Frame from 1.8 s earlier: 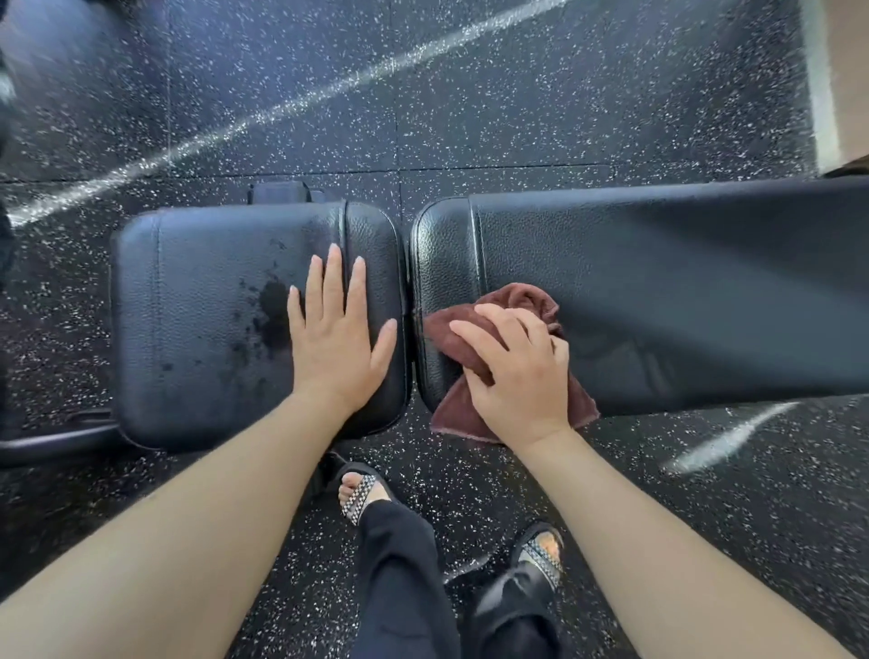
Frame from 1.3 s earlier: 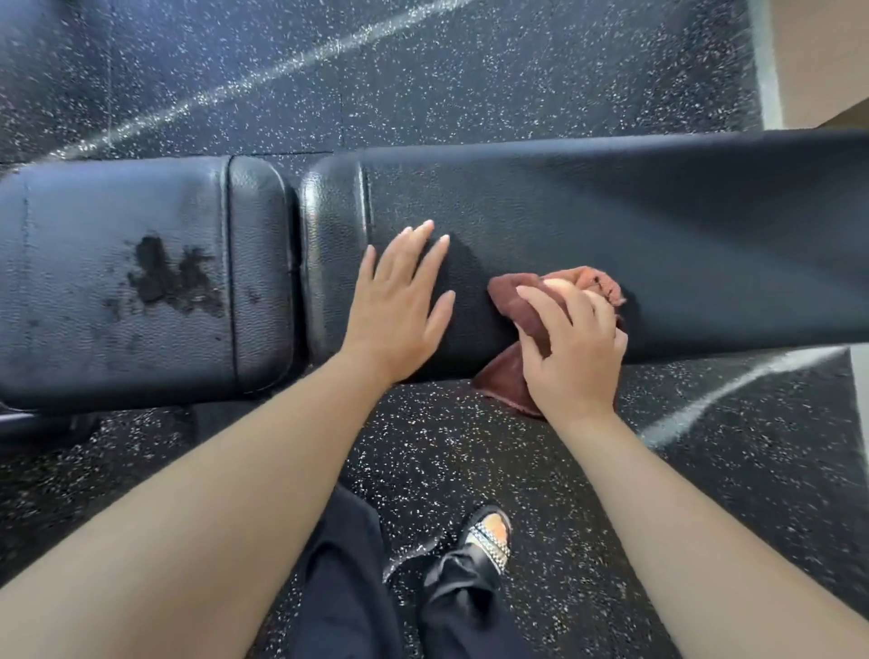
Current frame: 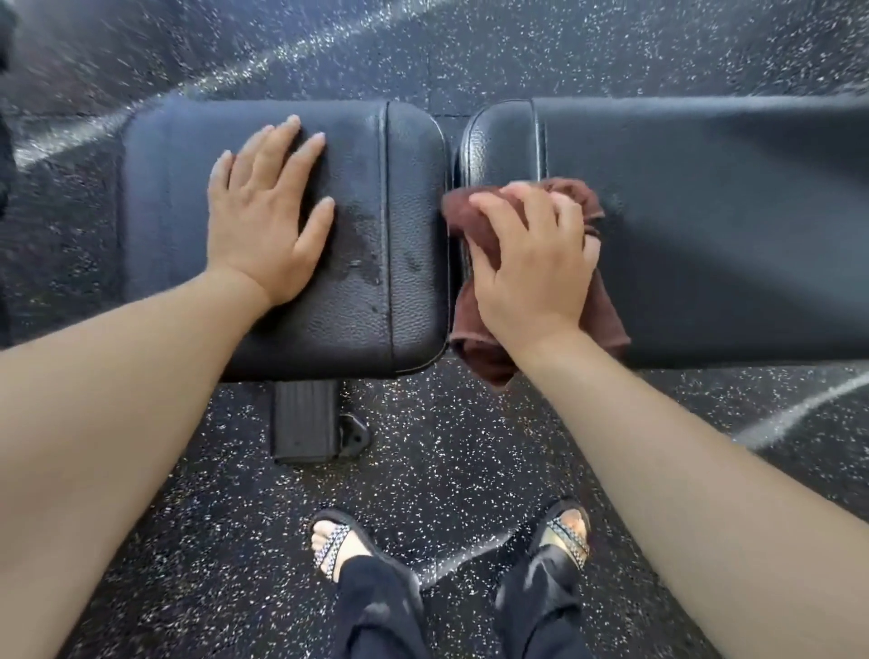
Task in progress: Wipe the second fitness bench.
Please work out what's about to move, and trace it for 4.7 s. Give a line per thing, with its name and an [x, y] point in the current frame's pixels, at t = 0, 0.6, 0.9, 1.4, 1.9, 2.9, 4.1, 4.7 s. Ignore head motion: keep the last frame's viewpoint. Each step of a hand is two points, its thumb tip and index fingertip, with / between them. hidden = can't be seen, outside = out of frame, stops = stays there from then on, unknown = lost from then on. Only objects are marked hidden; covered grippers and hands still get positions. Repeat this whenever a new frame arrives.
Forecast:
brown cleaning cloth: [530, 279] [502, 245] [502, 206] [439, 230] [427, 163] [371, 150] [370, 149] [259, 146]
left hand: [325, 199]/[310, 136] [323, 206]/[314, 145] [324, 208]/[315, 146] [323, 210]/[316, 147] [324, 212]/[316, 151] [250, 134]/[259, 103] [245, 133]/[261, 106] [158, 149]/[154, 111]
right hand: [473, 238]/[478, 202] [450, 213]/[458, 171] [448, 164]/[458, 125] [387, 211]/[388, 163] [374, 116]/[379, 88] [311, 90]/[328, 79] [331, 84]/[351, 81] [191, 75]/[218, 78]

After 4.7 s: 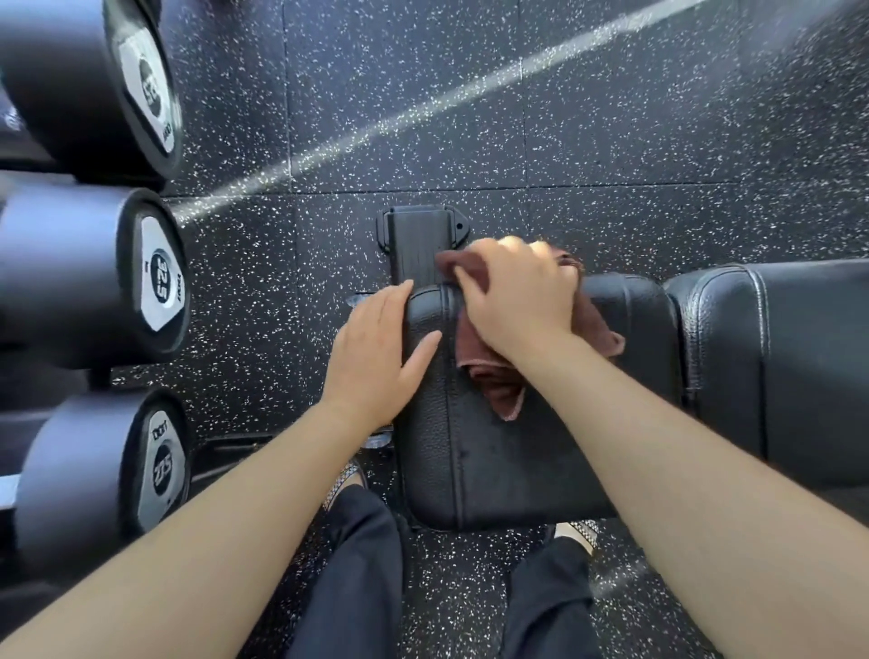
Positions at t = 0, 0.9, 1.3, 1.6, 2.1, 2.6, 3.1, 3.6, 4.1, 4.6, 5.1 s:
brown cleaning cloth: [523, 326] [464, 348] [543, 466] [632, 454] [604, 450] [586, 444] [595, 466] [595, 493] [468, 527] [520, 533] [627, 528]
left hand: [431, 332]/[405, 284] [304, 294]/[299, 270] [432, 330]/[427, 294] [513, 418]/[505, 361] [516, 419]/[506, 361] [517, 407]/[511, 352] [518, 407]/[511, 355] [480, 465]/[492, 430] [349, 470]/[353, 435] [433, 456]/[445, 432] [547, 489]/[557, 464]
right hand: [461, 265]/[471, 258] [409, 322]/[409, 290] [498, 462]/[494, 421] [603, 419]/[614, 386] [566, 403]/[575, 373] [563, 405]/[571, 374] [585, 429]/[598, 401] [581, 473]/[615, 433] [416, 512]/[428, 492] [489, 524]/[499, 505] [647, 521]/[668, 500]

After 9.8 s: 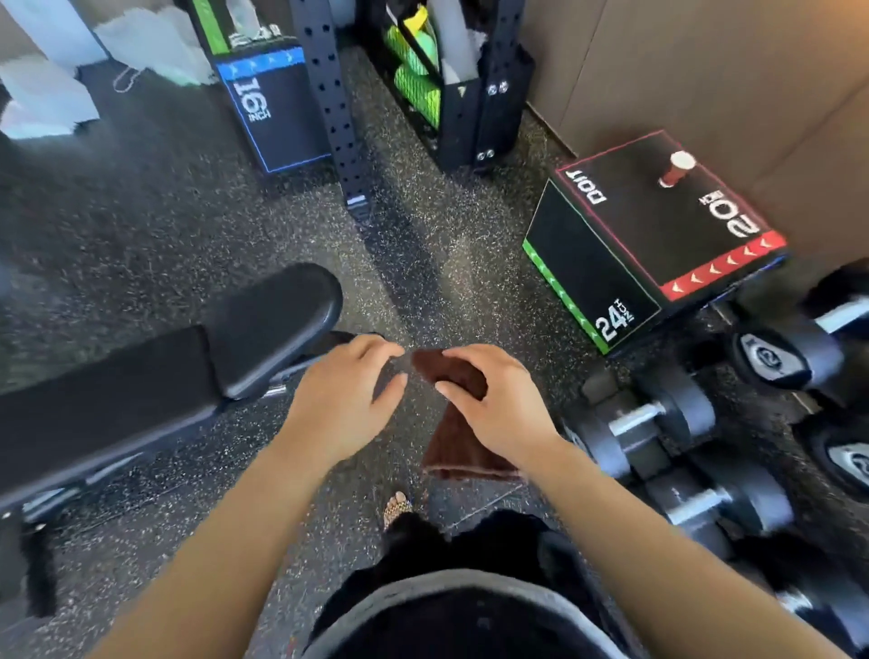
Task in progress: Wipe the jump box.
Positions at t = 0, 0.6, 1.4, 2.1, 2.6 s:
brown cleaning cloth: [462, 417] [617, 198] [645, 70] [610, 127] [590, 164]
left hand: [401, 376]/[398, 351] [585, 149]/[584, 143] [622, 36]/[620, 40] [594, 111]/[591, 113] [578, 149]/[574, 151]
right hand: [441, 382]/[444, 356] [609, 168]/[614, 154] [640, 54]/[646, 50] [605, 119]/[606, 116] [585, 160]/[587, 154]

